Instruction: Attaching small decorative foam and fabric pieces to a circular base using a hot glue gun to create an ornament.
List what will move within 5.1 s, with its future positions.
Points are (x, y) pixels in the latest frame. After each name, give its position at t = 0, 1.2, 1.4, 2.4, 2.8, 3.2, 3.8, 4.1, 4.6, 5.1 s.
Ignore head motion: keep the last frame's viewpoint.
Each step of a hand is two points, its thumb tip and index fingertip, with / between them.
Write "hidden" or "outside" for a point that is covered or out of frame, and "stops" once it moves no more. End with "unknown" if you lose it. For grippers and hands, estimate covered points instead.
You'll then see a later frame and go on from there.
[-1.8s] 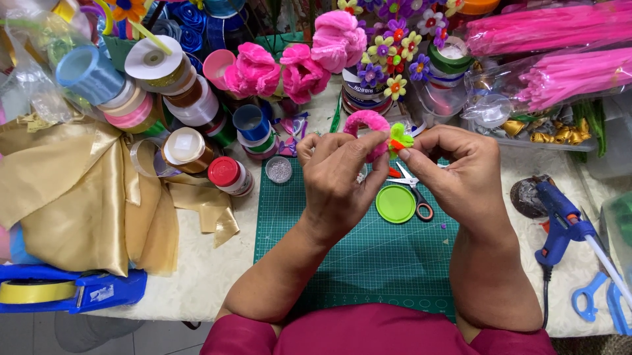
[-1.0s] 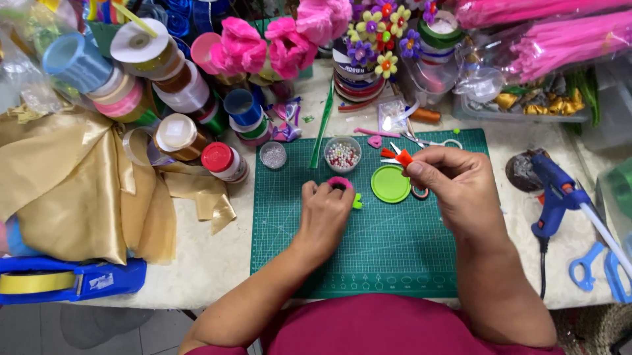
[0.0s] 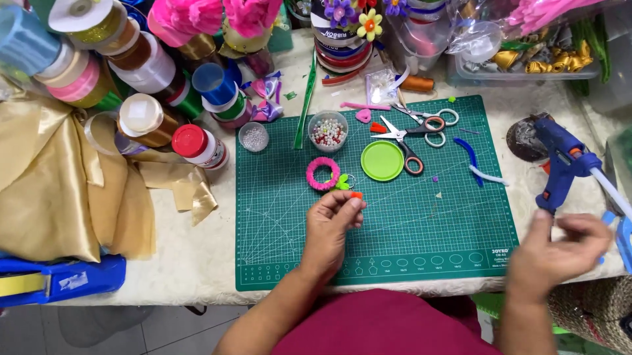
blue hot glue gun: (565, 158) (452, 229) (448, 227) (444, 226) (443, 226) (443, 226) (445, 227) (443, 227) (445, 228) (449, 224)
right hand: (542, 213)/(568, 225) (442, 244)/(437, 241) (438, 241)/(432, 242) (435, 241)/(428, 238) (434, 241)/(429, 240) (435, 242)/(429, 238) (436, 243)/(429, 240) (435, 244)/(438, 251) (437, 244)/(429, 244) (440, 241)/(435, 238)

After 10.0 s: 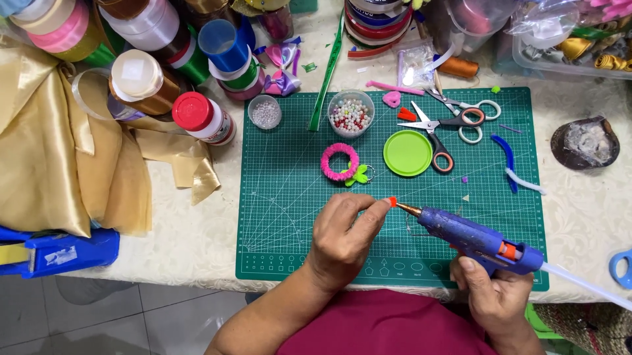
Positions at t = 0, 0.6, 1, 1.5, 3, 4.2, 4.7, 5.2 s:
small orange fuzzy piece: (392, 202) (393, 202) (392, 201) (393, 204) (298, 172) (355, 192) (363, 197) (369, 197)
blue hot glue gun: (480, 243) (481, 244) (479, 245) (484, 243) outside stops
left hand: (383, 205)/(387, 200) (382, 206)/(387, 200) (386, 204)/(385, 202) (387, 205)/(384, 201) (301, 182)/(296, 174) (355, 199)/(353, 194) (363, 204)/(361, 197) (368, 205)/(367, 199)
right hand: (464, 258)/(456, 248) (463, 258)/(457, 251) (463, 259)/(460, 256) (466, 258)/(463, 252) (614, 174)/(623, 176) (601, 202)/(625, 196) (605, 203)/(630, 194) (605, 200)/outside

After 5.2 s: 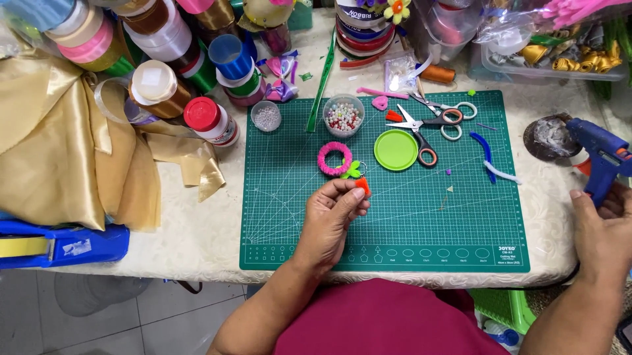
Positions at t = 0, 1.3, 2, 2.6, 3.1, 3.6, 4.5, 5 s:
pink fuzzy ring with green leaves: (336, 160) (336, 160) (337, 159) (368, 147) (354, 144) (353, 159) (348, 159) (347, 158)
small orange fuzzy piece: (362, 185) (399, 189) (416, 187) (438, 145) (396, 98) (389, 147) (365, 164) (364, 164)
left hand: (361, 192)/(360, 187) (400, 197)/(396, 190) (337, 174)/(333, 169) (356, 144)/(357, 152) (332, 125)/(354, 125) (358, 170)/(358, 145) stops
right hand: (578, 190)/(603, 181) (407, 190)/(404, 189) (423, 192)/(418, 192) (447, 147)/(446, 146) (404, 96)/(403, 97) (398, 148)/(400, 143) (377, 168)/(376, 160) (374, 168)/(381, 159)

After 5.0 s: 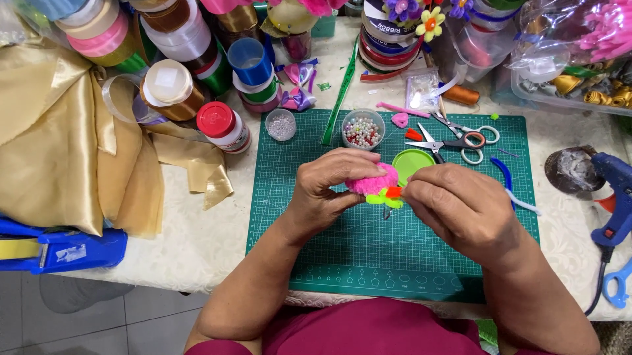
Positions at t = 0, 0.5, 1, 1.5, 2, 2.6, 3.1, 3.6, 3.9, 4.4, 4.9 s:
small orange fuzzy piece: (394, 192) (393, 198) (393, 206) (391, 203) (389, 187) (395, 180) (395, 178) (396, 169) (395, 171) (392, 172) (389, 174)
left hand: (378, 196)/(381, 173) (368, 192)/(376, 176) (373, 199)/(376, 184) (372, 196)/(376, 182) (374, 191)/(377, 170) (383, 201)/(388, 168) (386, 198)/(386, 170) (388, 192)/(388, 167) (385, 190)/(386, 170) (384, 190)/(385, 164) (386, 191)/(379, 160)
right hand: (404, 197)/(413, 189) (400, 213)/(401, 200) (403, 218)/(402, 210) (407, 219)/(400, 205) (399, 185)/(397, 184) (407, 182)/(404, 178) (402, 173)/(397, 181) (408, 175)/(395, 163) (401, 173)/(390, 167) (403, 175)/(390, 165) (396, 189)/(394, 175)

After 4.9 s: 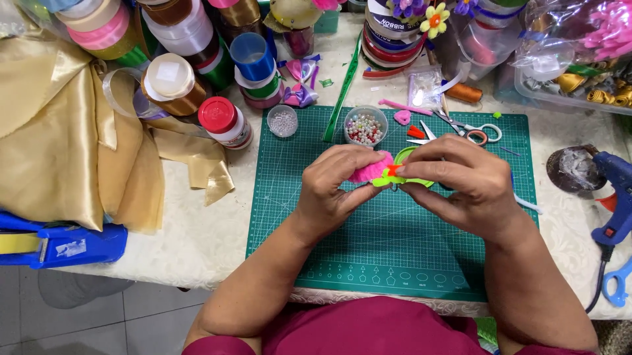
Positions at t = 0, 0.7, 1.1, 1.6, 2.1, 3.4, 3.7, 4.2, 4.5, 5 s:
pink fuzzy ring with green leaves: (371, 169) (371, 166) (371, 165) (371, 166) (371, 166) (372, 166) (372, 165) (361, 153) (365, 161) (372, 170)
small orange fuzzy piece: (393, 171) (397, 172) (397, 177) (395, 180) (394, 179) (394, 177) (393, 176) (382, 155) (380, 142) (390, 148)
left hand: (390, 187)/(383, 156) (385, 182)/(379, 161) (384, 179)/(381, 166) (383, 183)/(382, 169) (383, 182)/(382, 169) (382, 185)/(384, 171) (382, 182)/(385, 171) (375, 169)/(361, 142) (373, 162)/(369, 143) (380, 167)/(379, 149)
right hand: (399, 186)/(398, 171) (410, 174)/(408, 159) (398, 184)/(395, 172) (395, 184)/(394, 172) (398, 184)/(396, 171) (395, 182)/(397, 176) (393, 181)/(396, 175) (482, 107)/(490, 110) (442, 120)/(440, 115) (422, 126)/(423, 124)

